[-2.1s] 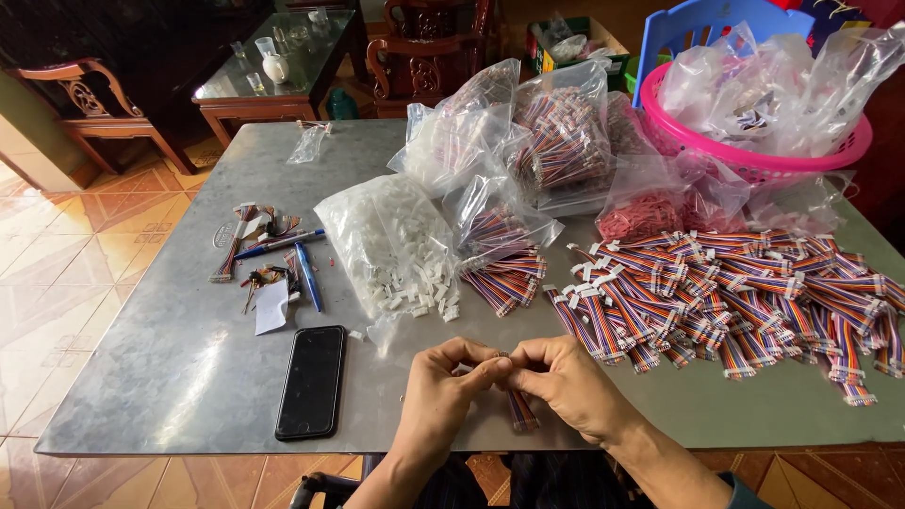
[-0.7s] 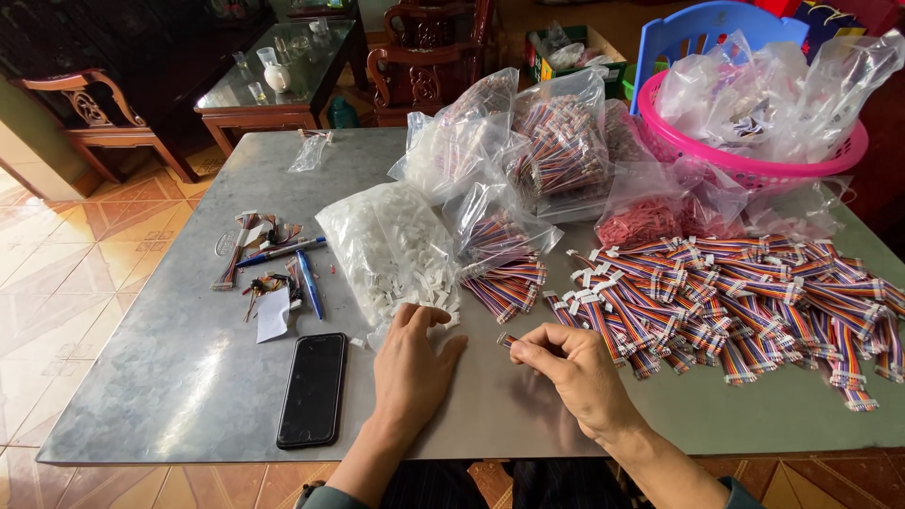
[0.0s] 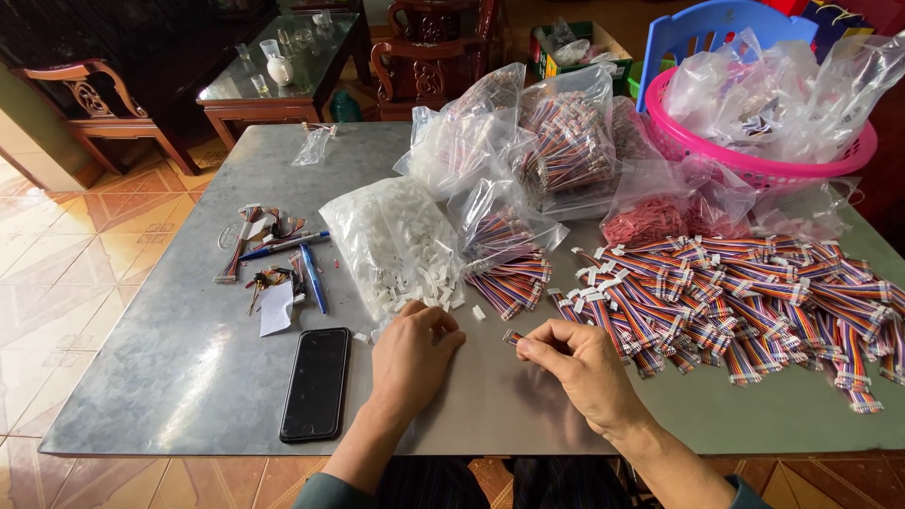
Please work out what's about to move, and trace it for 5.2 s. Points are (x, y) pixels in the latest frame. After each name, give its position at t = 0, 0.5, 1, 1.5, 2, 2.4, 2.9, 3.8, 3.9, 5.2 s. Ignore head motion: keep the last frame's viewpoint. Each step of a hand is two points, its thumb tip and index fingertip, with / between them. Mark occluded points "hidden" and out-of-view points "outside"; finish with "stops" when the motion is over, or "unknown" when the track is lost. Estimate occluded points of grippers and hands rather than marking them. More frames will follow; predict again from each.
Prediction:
small white plastic connector: hidden (497, 335) (505, 339) (508, 343) stops
left hand: (461, 335)/(455, 339) (499, 340)/(501, 336) (499, 338)/(506, 329) (504, 342)/(509, 333) stops
right hand: (521, 343)/(521, 359) (526, 343)/(528, 361) (521, 348)/(517, 354) (524, 348)/(526, 362) (523, 350)/(533, 370) (523, 351)/(529, 375) (530, 355)/(537, 378) (524, 349)/(530, 366) (522, 352)/(529, 370) (517, 363)/(529, 377)

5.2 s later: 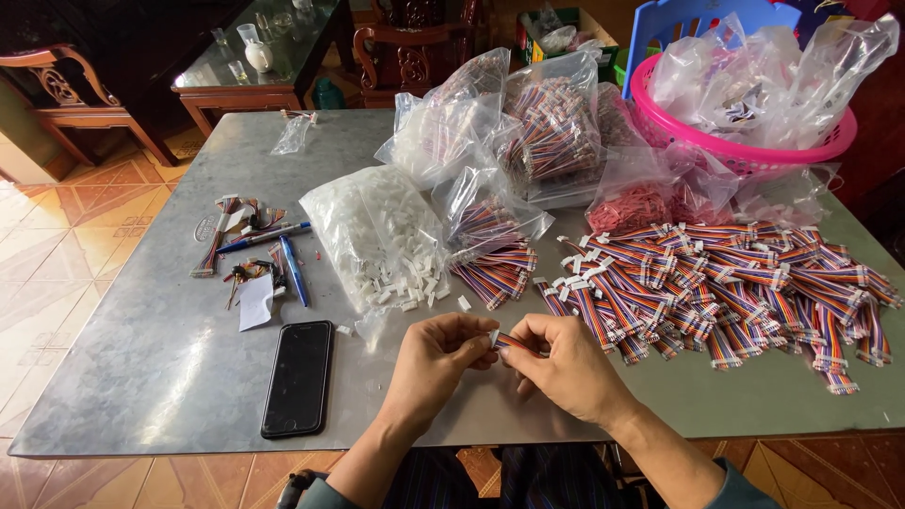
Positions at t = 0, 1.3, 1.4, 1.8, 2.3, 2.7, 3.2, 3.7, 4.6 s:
multicolored ribbon cable: (512, 342) (506, 339) (507, 339) (504, 339) (502, 337) (500, 339) (570, 310) (568, 317) (572, 322)
multicolored ribbon cable: hidden hidden hidden hidden hidden hidden (481, 277) (465, 292) (480, 324)
small white plastic connector: (493, 338) (493, 333) (494, 334) (492, 333) (491, 331) (492, 332) (554, 299) (558, 292) (547, 296)
left hand: (490, 338)/(497, 327) (488, 329)/(491, 349) (487, 327)/(491, 350) (486, 326)/(489, 349) (484, 326)/(486, 352) (485, 326)/(485, 351) (510, 317)/(499, 289) (469, 316)/(466, 303) (485, 356)/(463, 326)
right hand: (501, 352)/(513, 365) (497, 347)/(498, 362) (494, 345)/(497, 359) (492, 348)/(500, 362) (495, 342)/(497, 358) (493, 344)/(494, 359) (562, 309)/(565, 315) (568, 309)/(573, 307) (482, 351)/(477, 361)

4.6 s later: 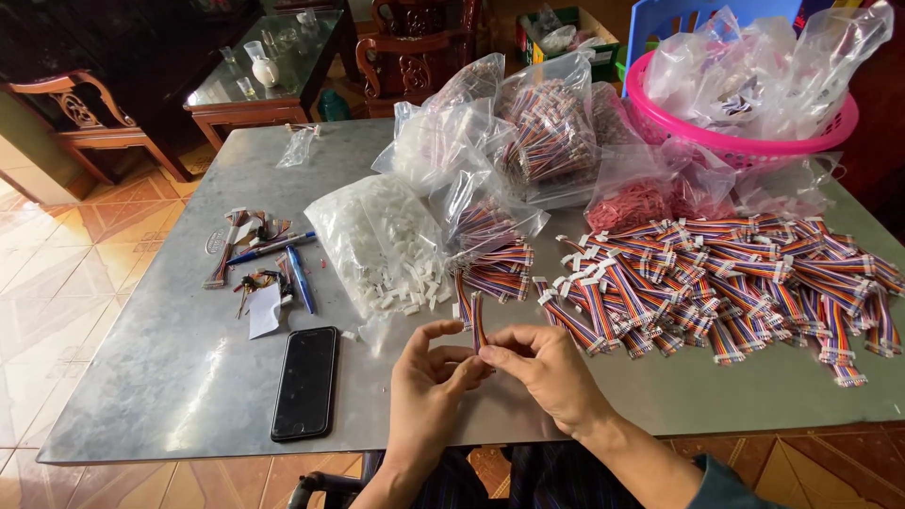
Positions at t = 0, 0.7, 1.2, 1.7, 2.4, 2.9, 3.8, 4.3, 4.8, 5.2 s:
multicolored ribbon cable: (478, 327) (497, 344) (505, 365) (501, 394) (514, 398) (498, 354) (499, 340) stops
left hand: (483, 357)/(462, 329) (494, 372)/(471, 323) (506, 391)/(487, 329) (490, 358)/(486, 363) (493, 356)/(494, 357) (488, 345)/(482, 356) (455, 317)/(452, 315) (465, 333)/(468, 328) (472, 334)/(483, 325) (472, 335)/(483, 326)
right hand: (480, 353)/(476, 363) (486, 359)/(495, 365) (494, 351)/(499, 353) (480, 368)/(487, 382) (488, 375)/(498, 384) (491, 358)/(503, 376) (496, 341)/(497, 355) (502, 342)/(495, 346) (496, 345)/(495, 355) (496, 346)/(495, 356)

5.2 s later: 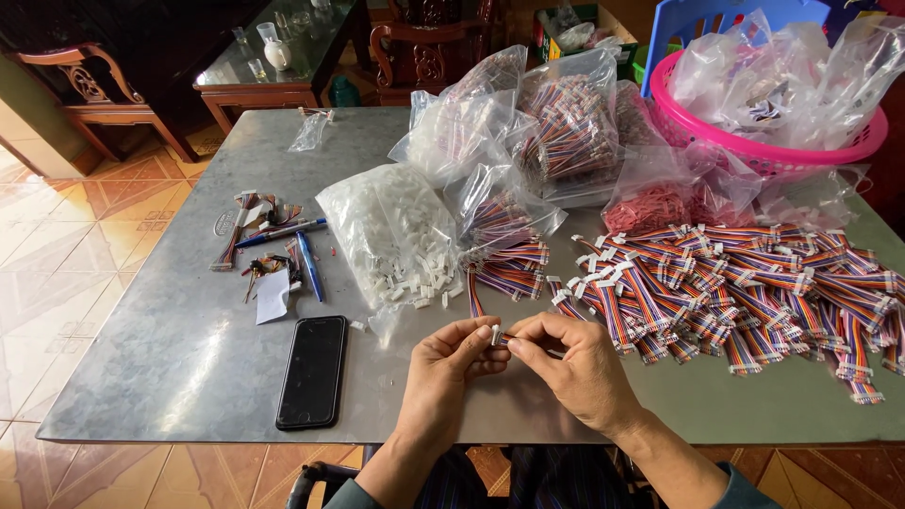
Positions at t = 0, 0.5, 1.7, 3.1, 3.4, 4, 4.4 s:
left hand: (486, 330)/(497, 323) (490, 333)/(499, 327) (500, 349)/(509, 333) (491, 348)/(506, 336) (498, 344)/(507, 335) (490, 330)/(500, 330) (497, 332)/(501, 352)

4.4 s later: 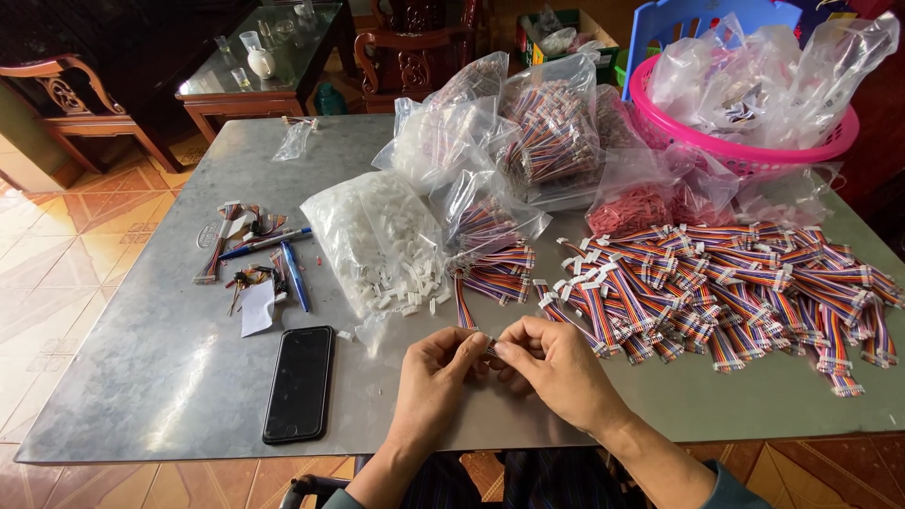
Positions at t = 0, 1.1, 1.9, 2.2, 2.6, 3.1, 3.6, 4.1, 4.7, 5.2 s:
multicolored ribbon cable: (498, 346) (499, 345) (494, 344) (496, 346) (497, 347) (536, 328) (535, 328) (590, 299) stops
multicolored ribbon cable: (461, 303) (461, 303) (461, 303) (461, 303) (461, 303) (466, 311) (460, 318) (494, 333) (506, 346) (509, 376)
small white plastic connector: (489, 344) (488, 339) (484, 337) (493, 331) (504, 325) (517, 317) (517, 317) (565, 287) stops
left hand: (484, 336)/(489, 356) (480, 334)/(486, 358) (478, 333)/(480, 360) (478, 330)/(476, 361) (481, 337)/(480, 361) (467, 335)/(459, 316) (456, 350)/(462, 343) (500, 357)/(483, 322) (507, 378)/(486, 314) (494, 348)/(494, 330)
right hand: (496, 345)/(498, 360) (489, 351)/(490, 365) (486, 348)/(488, 367) (485, 354)/(492, 370) (487, 353)/(493, 373) (520, 326)/(522, 343) (525, 331)/(527, 339) (560, 295)/(565, 278) (494, 356)/(496, 361) (495, 355)/(497, 367)

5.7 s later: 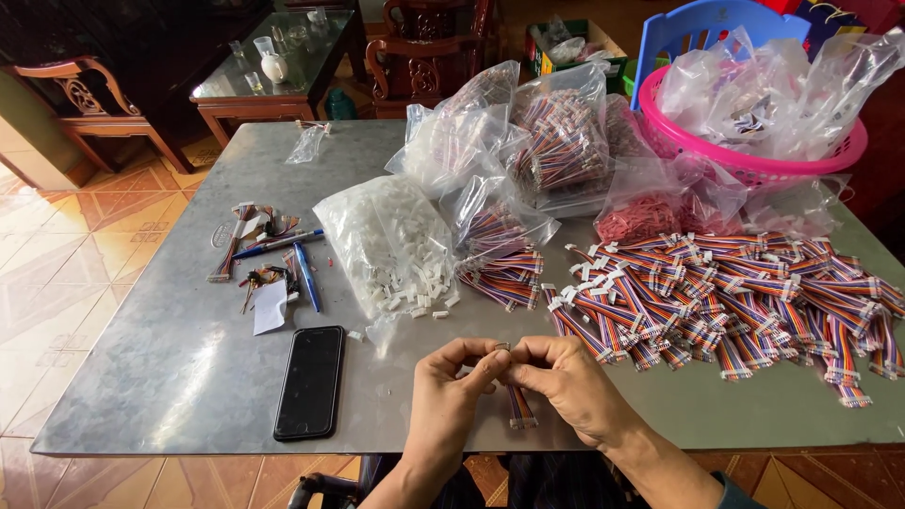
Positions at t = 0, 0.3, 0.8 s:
multicolored ribbon cable: (516, 393) (523, 400) (510, 351)
right hand: (498, 368)/(497, 380) (498, 372)/(505, 386) (505, 348)/(503, 359)

